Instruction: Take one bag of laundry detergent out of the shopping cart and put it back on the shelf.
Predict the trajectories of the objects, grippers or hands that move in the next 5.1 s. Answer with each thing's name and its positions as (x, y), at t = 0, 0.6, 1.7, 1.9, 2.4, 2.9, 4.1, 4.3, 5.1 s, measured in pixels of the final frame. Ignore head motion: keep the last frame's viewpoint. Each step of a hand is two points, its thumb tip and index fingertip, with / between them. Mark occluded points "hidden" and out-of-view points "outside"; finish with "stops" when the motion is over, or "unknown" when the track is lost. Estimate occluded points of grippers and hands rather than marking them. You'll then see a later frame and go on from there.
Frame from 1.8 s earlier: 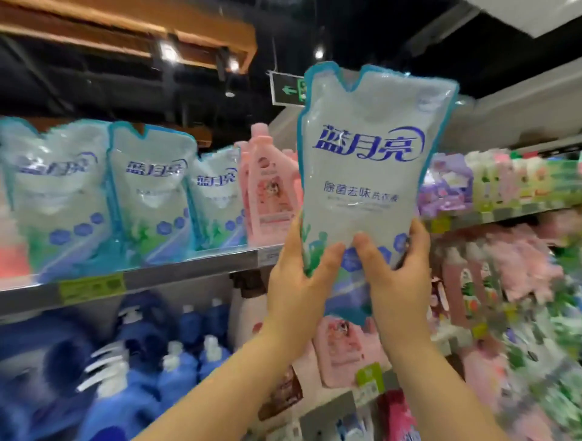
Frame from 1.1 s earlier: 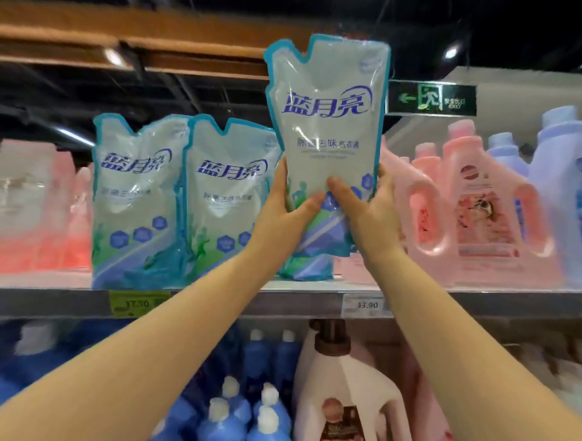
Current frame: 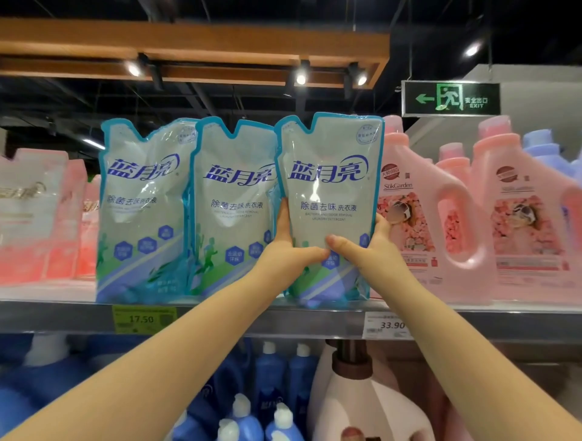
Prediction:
blue and white detergent pouch: (329, 209) (332, 211) (329, 209) (329, 207) (327, 207) (329, 207) (334, 228) stops
blue and white detergent pouch: (236, 209) (236, 209) (236, 209) (236, 209) (236, 209) (236, 209) (239, 231) (240, 228) (237, 234)
left hand: (332, 251)/(291, 192) (327, 253)/(304, 193) (330, 281)/(293, 204) (334, 273)/(294, 201) (333, 271)/(292, 202) (326, 263)/(280, 193) (269, 137)/(269, 128) (272, 124)/(267, 130) (310, 135)/(300, 143)
right hand: (330, 235)/(360, 209) (329, 237)/(370, 196) (321, 258)/(373, 213) (323, 260)/(374, 212) (323, 260)/(376, 216) (336, 245)/(379, 209) (300, 140)/(317, 145) (300, 141)/(315, 145) (304, 132)/(323, 149)

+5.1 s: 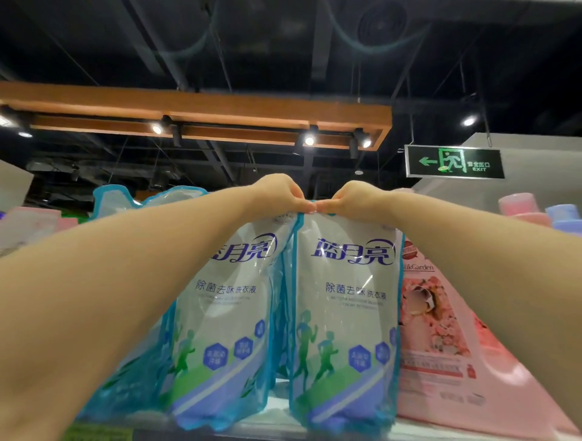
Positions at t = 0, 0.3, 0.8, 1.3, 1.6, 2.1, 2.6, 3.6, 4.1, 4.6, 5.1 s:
blue and white detergent pouch: (346, 314) (347, 311) (352, 313) (348, 316) (342, 314) (338, 309) (336, 308) (344, 309) (342, 309) (338, 311) (331, 311)
blue and white detergent pouch: (229, 311) (228, 308) (226, 298) (230, 296) (227, 293) (224, 296) (228, 296) (230, 296) (229, 295) (230, 296) (218, 293)
left hand: (316, 205)/(305, 213) (314, 205)/(307, 213) (308, 192)/(297, 202) (310, 186)/(300, 187) (302, 190)/(297, 183) (311, 232)/(305, 195) (318, 254)/(310, 212) (329, 269)/(323, 243) (325, 267)/(321, 234) (325, 272)/(321, 235) (319, 271)/(316, 230)
right hand: (309, 203)/(330, 220) (319, 179)/(337, 206) (350, 328)/(389, 277) (336, 339)/(384, 273) (330, 341)/(384, 272) (329, 342)/(371, 284) (323, 335)/(345, 331) (333, 338)/(368, 317) (338, 342)/(375, 316) (333, 346)/(372, 316) (340, 331)/(392, 286)

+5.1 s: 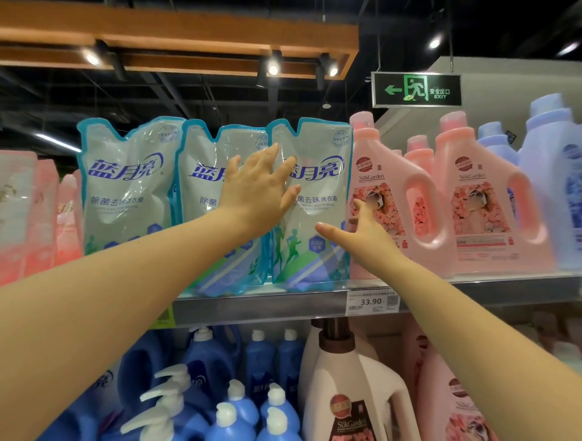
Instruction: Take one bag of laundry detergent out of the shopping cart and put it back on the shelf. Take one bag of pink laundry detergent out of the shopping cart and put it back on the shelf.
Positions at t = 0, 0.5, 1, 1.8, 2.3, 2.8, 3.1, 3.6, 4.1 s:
left hand: (297, 182)/(291, 150) (297, 198)/(295, 172) outside unknown
right hand: (315, 223)/(353, 192) (336, 232)/(355, 201) outside unknown

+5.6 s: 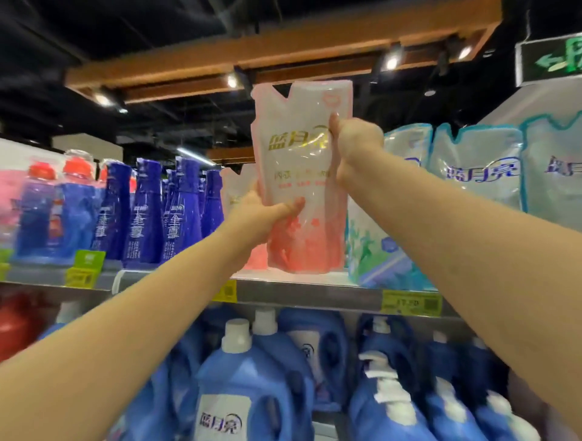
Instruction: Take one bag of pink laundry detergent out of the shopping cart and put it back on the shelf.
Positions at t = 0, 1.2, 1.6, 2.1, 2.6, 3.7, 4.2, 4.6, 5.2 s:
pink and white detergent pouch: (303, 177) (312, 222) (313, 220) (306, 218) stops
left hand: (305, 198)/(285, 180) (310, 233)/(292, 225) (311, 234)/(294, 227) (295, 220)/(287, 209) (334, 213)/(346, 233) unknown
right hand: (328, 116)/(324, 127) (330, 183)/(332, 193) (326, 191)/(335, 199) (308, 191)/(334, 181) (345, 204)/(336, 215) unknown

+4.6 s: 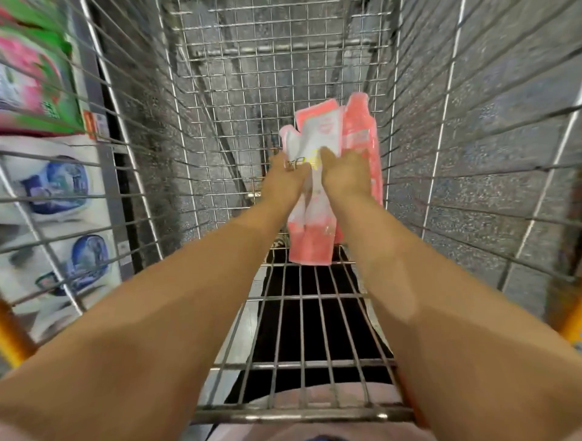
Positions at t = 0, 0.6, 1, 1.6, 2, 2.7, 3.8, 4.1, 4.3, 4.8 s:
pink and white detergent pouch: (314, 184) (307, 161) hidden hidden hidden hidden hidden hidden hidden hidden
left hand: (306, 167)/(298, 158) (307, 133)/(279, 129) unknown

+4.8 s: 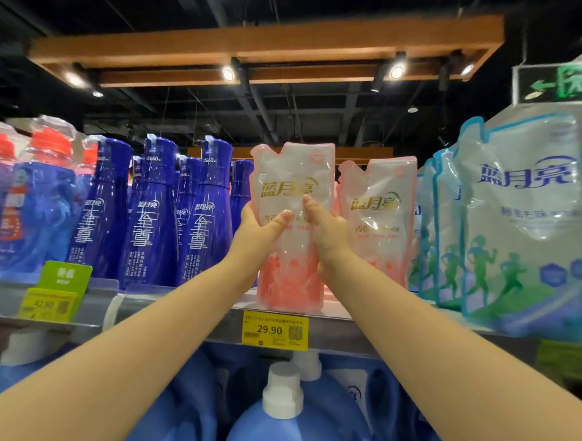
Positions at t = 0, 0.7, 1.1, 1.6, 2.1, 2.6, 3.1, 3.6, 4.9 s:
left hand: (289, 208)/(266, 199) (277, 205)/(236, 181) (378, 241)/(381, 237) unknown
right hand: (299, 199)/(302, 207) (315, 200)/(317, 206) (430, 236)/(405, 232) unknown

